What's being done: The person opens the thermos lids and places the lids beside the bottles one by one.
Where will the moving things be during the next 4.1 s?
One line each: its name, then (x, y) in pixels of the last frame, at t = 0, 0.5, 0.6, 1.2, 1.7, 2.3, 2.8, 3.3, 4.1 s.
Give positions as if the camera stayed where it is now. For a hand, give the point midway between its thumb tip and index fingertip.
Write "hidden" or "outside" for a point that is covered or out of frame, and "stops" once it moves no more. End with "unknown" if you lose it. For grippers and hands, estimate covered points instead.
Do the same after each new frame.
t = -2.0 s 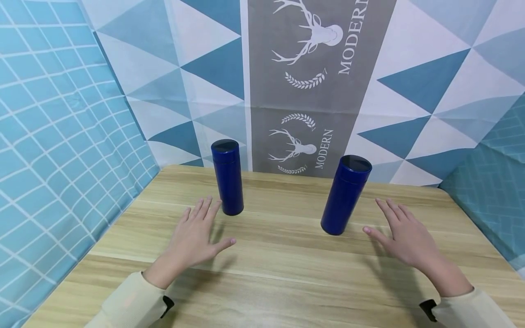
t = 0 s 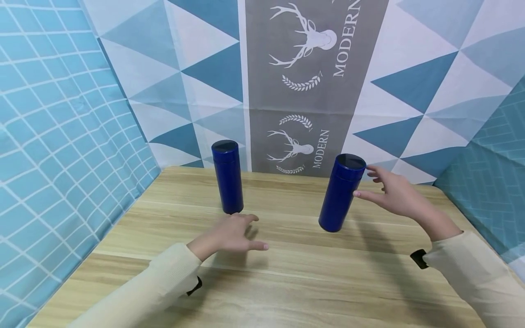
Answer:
dark blue thermos bottle: (340, 196) (340, 196) (340, 196) (340, 196) (339, 197) (336, 200) (321, 207) (305, 209) (295, 217)
blue thermos lid with black top: (349, 166) (349, 166) (349, 166) (349, 166) (350, 166) (347, 168) (330, 174) (313, 176) (300, 186)
left hand: (258, 233) (274, 216) (276, 213) (289, 195) (299, 195) (306, 197) (308, 195) (308, 197) (300, 207)
right hand: (357, 179) (356, 169) (355, 167) (350, 164) (346, 167) (345, 167) (328, 174) (310, 178) (297, 187)

